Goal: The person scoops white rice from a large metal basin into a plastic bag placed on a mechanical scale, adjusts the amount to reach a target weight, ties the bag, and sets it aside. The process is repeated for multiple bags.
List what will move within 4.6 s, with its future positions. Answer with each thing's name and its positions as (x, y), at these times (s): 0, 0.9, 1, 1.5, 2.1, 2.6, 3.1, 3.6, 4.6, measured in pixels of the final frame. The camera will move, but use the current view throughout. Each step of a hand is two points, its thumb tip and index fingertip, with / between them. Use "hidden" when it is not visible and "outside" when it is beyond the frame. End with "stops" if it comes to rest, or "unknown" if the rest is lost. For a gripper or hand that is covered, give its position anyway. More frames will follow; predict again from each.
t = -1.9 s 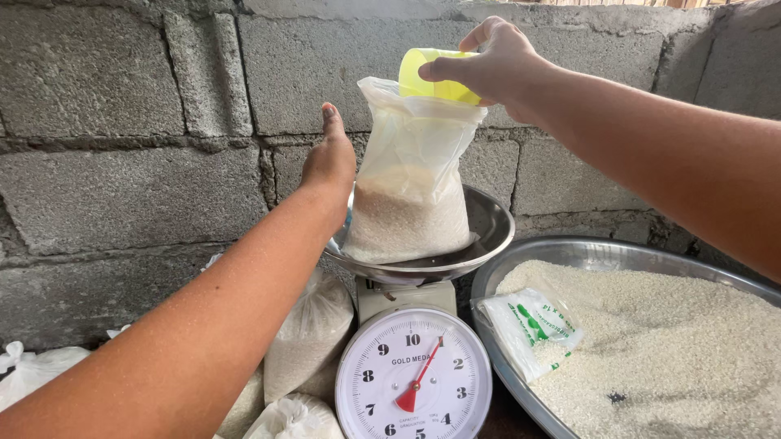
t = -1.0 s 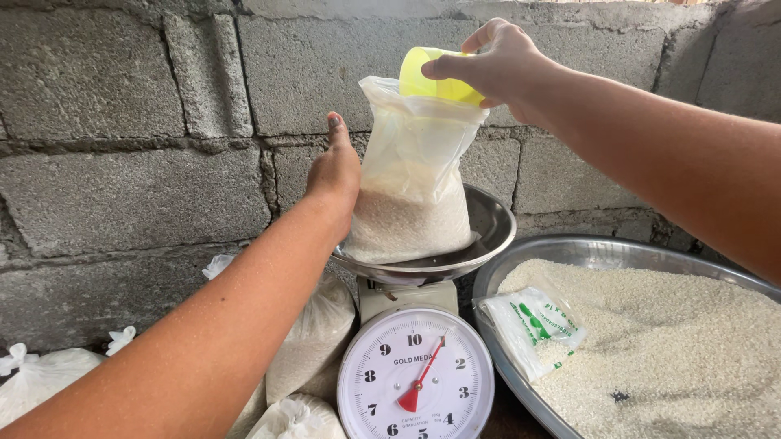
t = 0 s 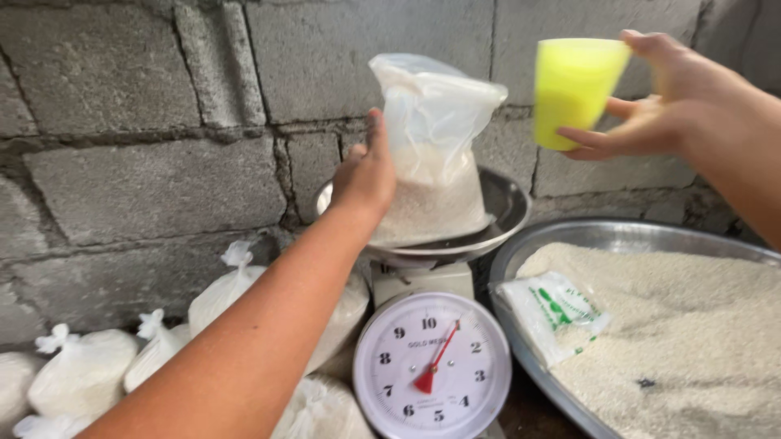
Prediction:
yellow plastic cup: (576, 91) (647, 352) (649, 365) (652, 382) stops
clear plastic bag of rice: (430, 165) (438, 186) (437, 191) (428, 173) (428, 172) (422, 170) stops
left hand: (378, 111)/(374, 154) (403, 128)/(377, 171) (402, 132)/(375, 159) (392, 131)/(361, 165) (407, 130)/(361, 158) (431, 150)/(409, 153) (414, 116)/(402, 130) (374, 111)/(362, 113) (390, 106)/(392, 115)
right hand: (628, 37)/(610, 94) (645, 344)/(677, 373) (639, 346)/(682, 374) (625, 336)/(660, 362) (535, 152)/(557, 143) (469, 135)/(498, 114) (449, 114)/(455, 116) (456, 85)/(448, 85) (454, 94)/(451, 111)

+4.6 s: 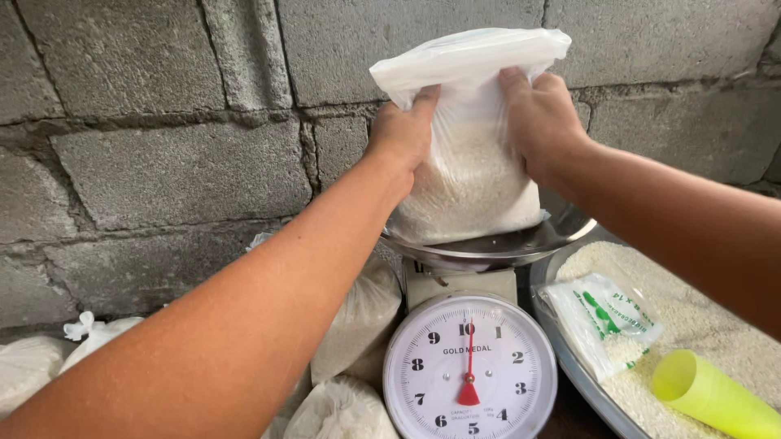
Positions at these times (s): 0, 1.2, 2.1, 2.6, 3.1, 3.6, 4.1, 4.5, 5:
clear plastic bag of rice: (469, 149) (669, 71) outside (772, 348) outside (752, 424) (726, 397) (738, 383) (752, 380)
left hand: (435, 80)/(434, 91) outside outside outside/(779, 267) outside (755, 355)/(746, 346) (713, 326)/(699, 321) (705, 328)/(696, 303) (750, 259)/(727, 302)
right hand: (511, 66)/(503, 86) outside outside outside outside outside outside outside outside

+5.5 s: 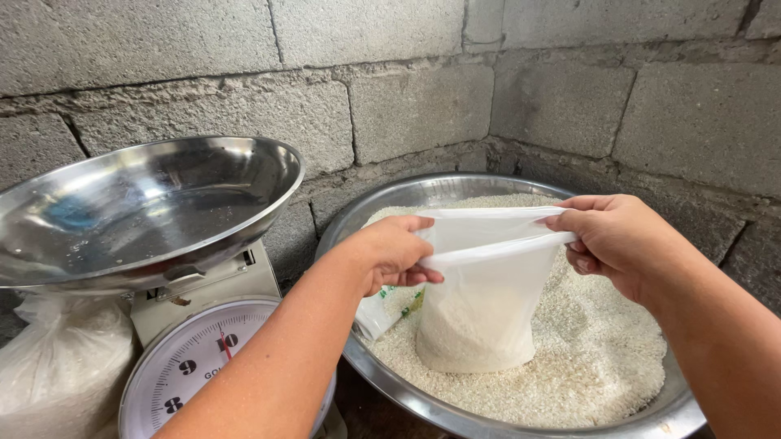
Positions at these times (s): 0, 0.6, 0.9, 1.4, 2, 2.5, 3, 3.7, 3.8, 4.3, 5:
clear plastic bag of rice: (482, 299) (503, 297) (508, 290) (515, 277) (519, 275) (516, 291) (494, 303) (487, 310) (492, 310) (473, 308) (493, 289)
left hand: (424, 255)/(426, 225) (474, 242)/(475, 198) (455, 222)/(461, 199) (459, 174)/(470, 153) (466, 274)/(403, 195) (509, 269)/(492, 272) (526, 242)/(510, 260) (435, 274)/(424, 263) (454, 297)/(423, 262) (511, 315)/(492, 280) (513, 264)/(495, 254)
right hand: (547, 219)/(539, 226) (590, 232)/(596, 242) (607, 206)/(601, 211) (651, 169)/(637, 170) (579, 296)/(590, 240) (492, 357)/(501, 315) (458, 296)/(473, 256) (483, 256)/(466, 278) (488, 252)/(466, 271) (469, 220)/(457, 233) (476, 188)/(464, 211)

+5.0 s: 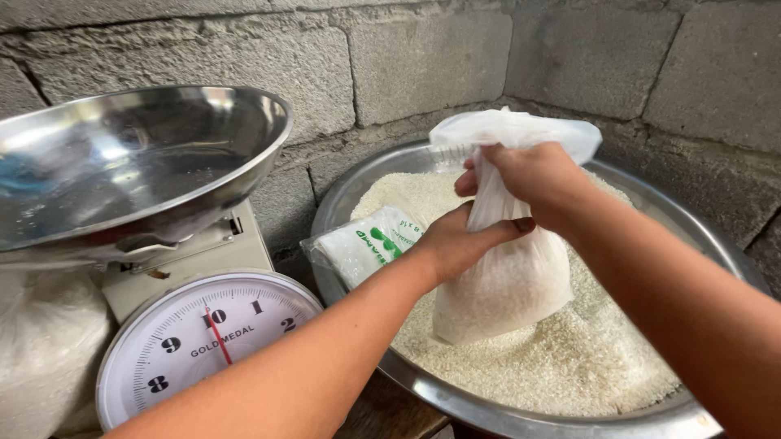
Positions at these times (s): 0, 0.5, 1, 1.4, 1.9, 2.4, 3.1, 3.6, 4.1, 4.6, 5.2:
clear plastic bag of rice: (503, 259) (488, 282) (487, 296) (491, 302) (494, 306) (492, 307) (489, 294) (467, 225) (455, 246) (474, 319) (493, 315)
left hand: (528, 231)/(505, 221) (529, 298)/(495, 245) (541, 309)/(514, 241) (525, 265)/(509, 249) (516, 265)/(505, 260) (528, 272)/(517, 263) (501, 244)/(494, 238) (436, 158)/(455, 159) (457, 176)/(465, 172) (504, 246)/(497, 254) (504, 259)/(507, 268)
right hand: (488, 144)/(474, 172) (490, 176)/(465, 195) (473, 210)/(470, 201) (464, 213)/(446, 188) (484, 233)/(457, 206) (473, 204)/(456, 211) (534, 244)/(556, 209) (515, 296)/(486, 291) (537, 289)/(528, 291) (481, 259)/(498, 282) (510, 193)/(503, 188)

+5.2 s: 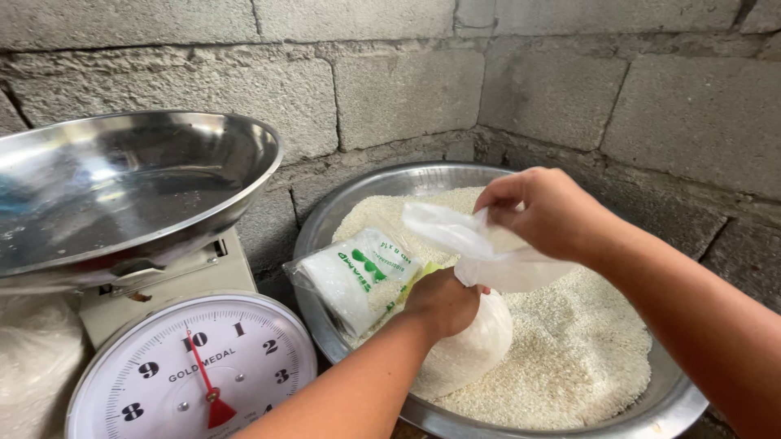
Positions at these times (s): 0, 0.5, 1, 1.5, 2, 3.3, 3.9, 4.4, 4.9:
left hand: (480, 284)/(483, 292) (485, 285)/(479, 292) (480, 284)/(476, 290) (476, 287)/(474, 288) (481, 285)/(476, 294) (485, 285)/(482, 297) (487, 289)/(488, 292) (497, 286)/(499, 296) (495, 290)/(495, 289)
right hand: (484, 223)/(477, 217) (467, 190)/(464, 193) (461, 198)/(470, 201) (532, 264)/(521, 239) (524, 250)/(525, 184) (488, 261)/(496, 268) (514, 272)/(513, 267) (497, 249)/(520, 270) (518, 232)/(535, 265)

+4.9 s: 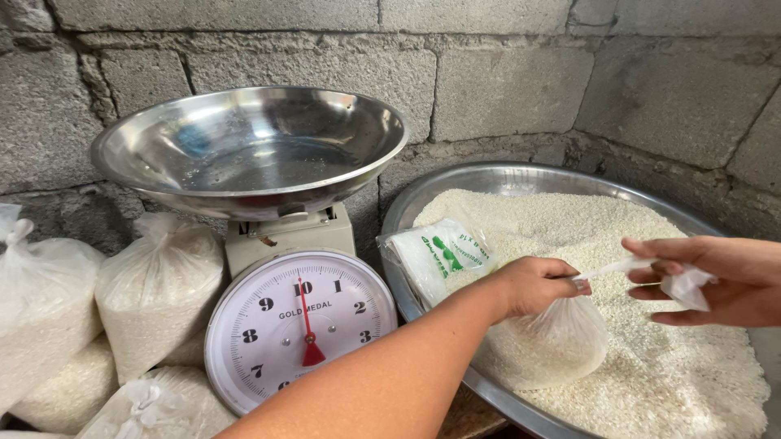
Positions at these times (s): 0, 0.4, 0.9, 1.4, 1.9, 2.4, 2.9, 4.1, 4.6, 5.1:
clear plastic bag of rice: (549, 339) (553, 341) (543, 334) (565, 327) (576, 337) (582, 316) (555, 344) (560, 348) (559, 347) (553, 351)
left hand: (589, 292)/(585, 292) (584, 287)/(578, 288) (581, 288)/(561, 284) (567, 283)/(553, 268) (552, 279)/(560, 277) (565, 292)/(584, 294) (571, 294)/(584, 294) (578, 306)/(574, 303) (582, 304)/(583, 298) (574, 306)/(575, 302)
right hand: (623, 236)/(638, 272) (598, 269)/(597, 259) (636, 270)/(658, 306) (496, 266)/(480, 273) (511, 251)/(495, 250) (497, 304)/(484, 322) (604, 252)/(586, 282) (579, 285)/(588, 305) (600, 277)/(600, 299) (610, 285)/(599, 324)

